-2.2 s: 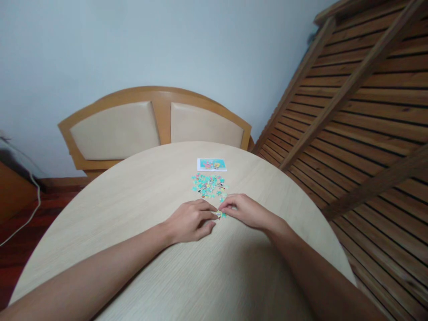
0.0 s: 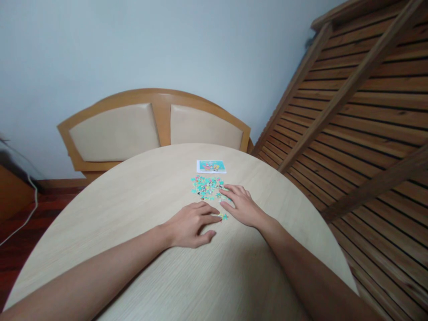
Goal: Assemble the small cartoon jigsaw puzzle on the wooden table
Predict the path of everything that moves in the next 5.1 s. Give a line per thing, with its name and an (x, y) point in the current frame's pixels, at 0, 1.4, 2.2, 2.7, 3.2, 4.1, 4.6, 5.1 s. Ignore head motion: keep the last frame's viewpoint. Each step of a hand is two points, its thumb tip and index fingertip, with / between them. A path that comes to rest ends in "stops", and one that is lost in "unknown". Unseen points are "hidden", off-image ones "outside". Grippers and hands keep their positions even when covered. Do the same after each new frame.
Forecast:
yellow and turquoise puzzle section: (223, 217) (216, 205) (220, 210) stops
yellow and brown puzzle piece: (219, 193) (225, 208) (222, 218) stops
left hand: (213, 235)/(223, 222) (208, 216)/(214, 211) (210, 221)/(221, 214) (212, 224)/(224, 215) stops
right hand: (221, 203)/(218, 192) (228, 208)/(225, 207) (222, 220)/(223, 217) (223, 220)/(224, 218) (221, 219)/(223, 216) (224, 199)/(220, 191) (221, 201)/(216, 192) (221, 201)/(217, 193)

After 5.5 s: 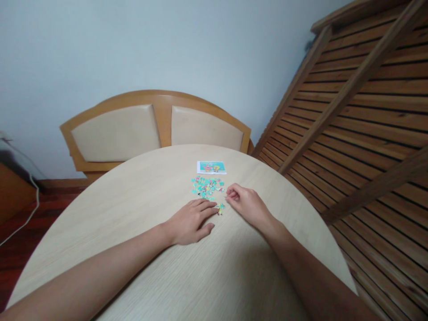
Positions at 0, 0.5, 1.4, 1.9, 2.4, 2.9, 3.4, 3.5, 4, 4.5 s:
yellow and turquoise puzzle section: (221, 208) (219, 209) (220, 209) (224, 213) (224, 217) stops
yellow and brown puzzle piece: (220, 212) (220, 214) (221, 214) (223, 219) stops
turquoise puzzle piece with black spot: (226, 196) (220, 212) (222, 220) (224, 225) (225, 229) stops
left hand: (212, 226)/(221, 213) (212, 226)/(223, 212) (212, 226)/(222, 212) (213, 228)/(224, 219) (206, 212)/(210, 205) (191, 200)/(195, 188) (190, 201)/(195, 194) (191, 202)/(199, 195) (201, 207)/(210, 195) (201, 210)/(211, 194)
right hand: (229, 198)/(225, 196) (224, 212)/(220, 213) (227, 219)/(223, 213) (231, 201)/(225, 196) (220, 205)/(214, 201) (216, 205)/(212, 192) (221, 203)/(216, 198) (220, 205)/(215, 199) (215, 207)/(211, 195) (212, 211)/(207, 192)

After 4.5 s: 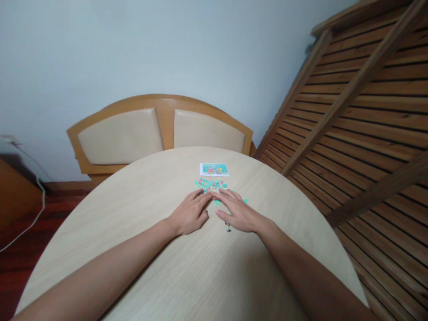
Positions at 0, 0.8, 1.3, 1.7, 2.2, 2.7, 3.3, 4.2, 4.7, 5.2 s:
yellow and turquoise puzzle section: (228, 219) (229, 218) (225, 219) (223, 219) (224, 219) (224, 216) (224, 216) (222, 216) stops
yellow and brown puzzle piece: (228, 224) (228, 224) (225, 224) (224, 225) (223, 223) (225, 222) (224, 221) (223, 221) stops
turquoise puzzle piece with black spot: (229, 231) (229, 230) (225, 230) (224, 231) (224, 230) (225, 228) (225, 227) (223, 227) stops
yellow puzzle piece: (210, 193) (215, 212) (215, 213) (219, 216) (219, 215) (219, 214) (219, 213) (217, 213) (216, 213) hidden
turquoise and yellow puzzle piece: hidden hidden hidden hidden hidden (201, 206) (201, 211) (212, 215) (214, 216) (214, 218)
left hand: (204, 212)/(214, 196) (213, 215)/(217, 215) (211, 212)/(216, 213) (215, 214)/(219, 217) (215, 215)/(220, 219) (199, 208)/(200, 203) (198, 208)/(201, 209) (211, 215)/(212, 218) stops
right hand: (216, 213)/(211, 194) (232, 220)/(226, 212) (227, 222)/(222, 215) (226, 222)/(220, 216) (225, 222)/(220, 215) (226, 220)/(222, 214) (226, 220)/(221, 213) (225, 219)/(222, 214) stops

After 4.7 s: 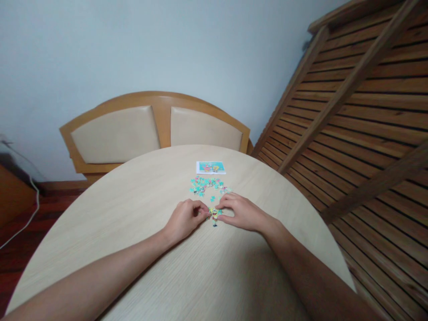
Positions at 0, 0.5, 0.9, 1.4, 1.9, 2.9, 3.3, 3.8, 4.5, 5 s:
left hand: (209, 213)/(209, 215) (210, 212)/(209, 214) (207, 216)/(208, 215) (209, 222)/(215, 221) (199, 207)/(205, 210) (206, 212)/(209, 212) (206, 210)/(209, 211) (211, 217)/(212, 211) (212, 217)/(213, 212) (207, 204)/(208, 209)
right hand: (217, 218)/(216, 212) (218, 217)/(215, 212) (218, 218)/(215, 212) (218, 217)/(214, 212) (218, 218)/(214, 213) (216, 218)/(213, 212) (214, 218)/(214, 212) (220, 214)/(219, 210) (219, 211)/(215, 209) (207, 212)/(210, 210)

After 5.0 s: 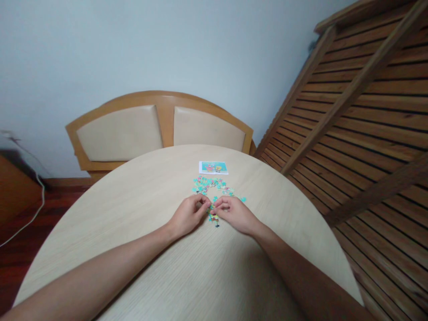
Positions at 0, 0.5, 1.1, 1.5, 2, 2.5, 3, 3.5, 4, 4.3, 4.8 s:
yellow puzzle piece: hidden (211, 212) (211, 211) (212, 210) (219, 205) (217, 212) (217, 212) hidden hidden hidden hidden
left hand: (211, 204)/(211, 209) (202, 204)/(204, 207) (208, 212)/(209, 210) (209, 207)/(209, 209) (212, 222)/(216, 219) (209, 224)/(216, 224) (210, 224)/(218, 224) (202, 213)/(207, 205) (204, 212)/(208, 207) (209, 210)/(209, 207) (213, 215)/(214, 216)
right hand: (210, 212)/(213, 210) (212, 218)/(211, 209) (212, 220)/(211, 210) (211, 218)/(211, 207) (220, 207)/(218, 206) (221, 210)/(216, 212) (219, 211)/(217, 212) (218, 211)/(216, 210) (216, 217)/(215, 214) stops

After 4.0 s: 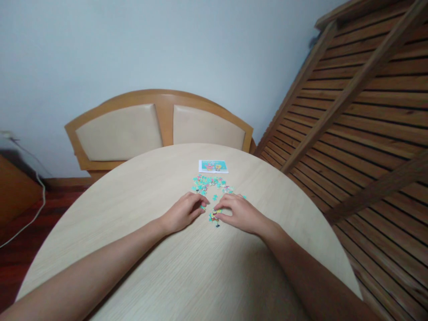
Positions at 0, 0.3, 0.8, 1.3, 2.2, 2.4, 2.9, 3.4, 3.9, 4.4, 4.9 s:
left hand: (204, 210)/(207, 205) (209, 209)/(209, 206) (212, 213)/(214, 214) (207, 218)/(213, 219) (198, 201)/(201, 190) (199, 200)/(201, 191) (202, 203)/(205, 190) (200, 201)/(200, 191) (203, 206)/(207, 196) (204, 207)/(211, 201) (208, 219)/(216, 219)
right hand: (215, 215)/(214, 212) (215, 215)/(214, 212) (215, 215)/(214, 213) (216, 215)/(214, 213) (216, 204)/(213, 195) (214, 194)/(212, 181) (218, 187)/(216, 178) (215, 189)/(211, 180) (218, 192)/(213, 186) (225, 190)/(220, 190) (218, 193)/(216, 192)

